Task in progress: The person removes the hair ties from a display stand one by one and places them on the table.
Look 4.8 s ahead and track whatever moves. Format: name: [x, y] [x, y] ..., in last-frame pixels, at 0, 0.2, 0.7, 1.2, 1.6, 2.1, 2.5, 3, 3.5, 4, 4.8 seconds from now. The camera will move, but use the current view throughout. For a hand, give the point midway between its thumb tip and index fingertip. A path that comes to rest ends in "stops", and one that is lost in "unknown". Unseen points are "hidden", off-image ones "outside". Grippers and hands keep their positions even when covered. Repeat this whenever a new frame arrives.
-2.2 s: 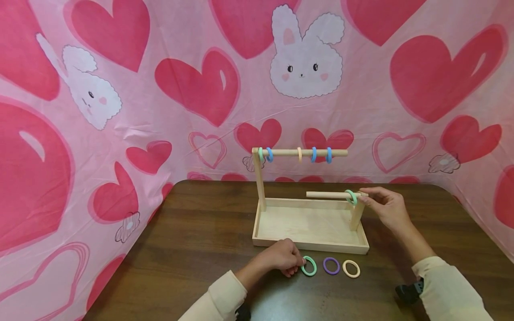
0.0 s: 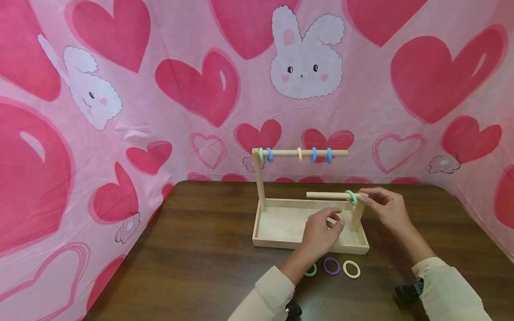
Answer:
mint green hair tie: [352, 197] [352, 197] [352, 197] [352, 197] [352, 196] [351, 197] [348, 196] [342, 196] [334, 195] [327, 195] [315, 193]
left hand: [346, 218] [349, 214] [354, 207] [359, 205] [361, 206] [357, 206] [354, 205] [347, 204] [340, 203] [332, 202] [321, 199]

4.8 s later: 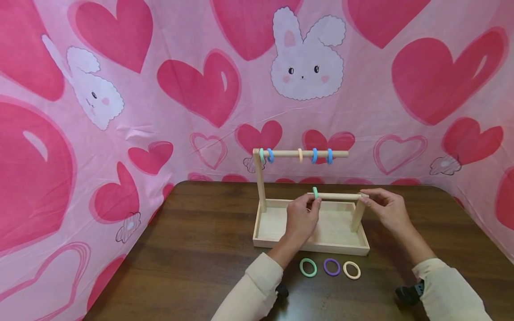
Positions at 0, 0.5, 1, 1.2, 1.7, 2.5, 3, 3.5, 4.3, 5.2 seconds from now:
mint green hair tie: [316, 193] [305, 195] [298, 198] [295, 201] [288, 213] [284, 246] [284, 262] stops
left hand: [322, 200] [312, 201] [300, 204] [297, 206] [289, 217] [282, 251] [282, 268] [284, 271] [278, 262] [253, 156]

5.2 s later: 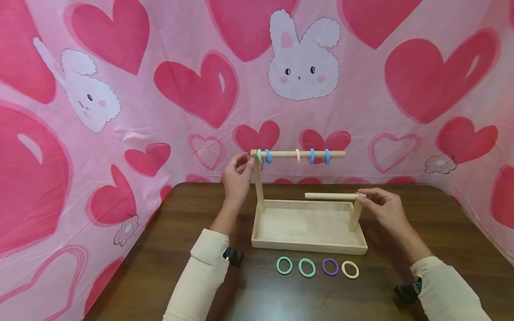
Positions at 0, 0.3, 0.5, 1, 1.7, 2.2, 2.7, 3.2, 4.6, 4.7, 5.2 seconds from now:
blue hair tie: [327, 156] [327, 156] [327, 156] [327, 156] [327, 156] [327, 156] [327, 156] [328, 156] [343, 154] [344, 154] [348, 155]
right hand: [360, 196] [360, 196] [360, 196] [360, 196] [357, 183] [340, 170] [330, 162] [329, 160] [342, 159] [343, 158] [349, 158]

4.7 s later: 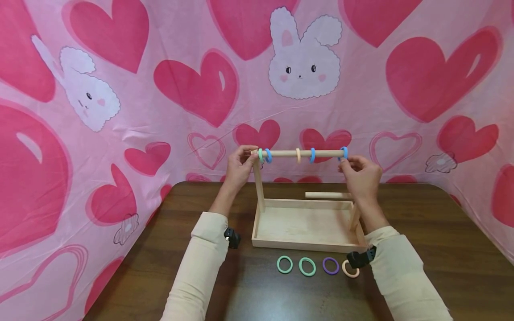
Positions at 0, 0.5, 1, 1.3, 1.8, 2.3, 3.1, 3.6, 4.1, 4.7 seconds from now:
blue hair tie: [345, 153] [349, 154] [352, 156] [354, 160] [354, 166] [349, 181] [352, 208] [354, 221] [358, 240] [365, 275]
right hand: [344, 158] [350, 157] [354, 159] [354, 163] [354, 169] [354, 187] [360, 212] [363, 227] [366, 247] [377, 280]

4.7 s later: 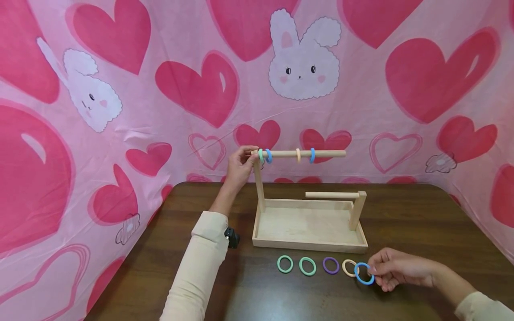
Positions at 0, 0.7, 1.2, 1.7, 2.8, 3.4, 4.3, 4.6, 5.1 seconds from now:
blue hair tie: [365, 274] [369, 296] stops
right hand: [377, 279] [381, 300] [386, 303] [383, 293] [334, 205] [319, 180] [312, 160] [312, 158] [315, 156]

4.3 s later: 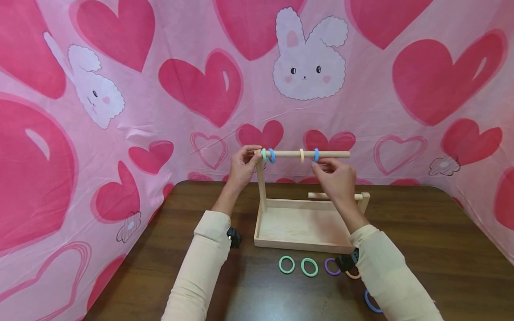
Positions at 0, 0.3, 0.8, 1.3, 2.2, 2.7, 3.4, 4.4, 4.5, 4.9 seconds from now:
blue hair tie: [316, 155] [316, 155] [319, 153] [329, 153] [346, 153] [353, 156] [357, 163] [359, 172] [358, 175] [355, 183]
right hand: [316, 161] [315, 158] [318, 157] [328, 156] [346, 156] [354, 160] [359, 167] [362, 180] [362, 181] [359, 189]

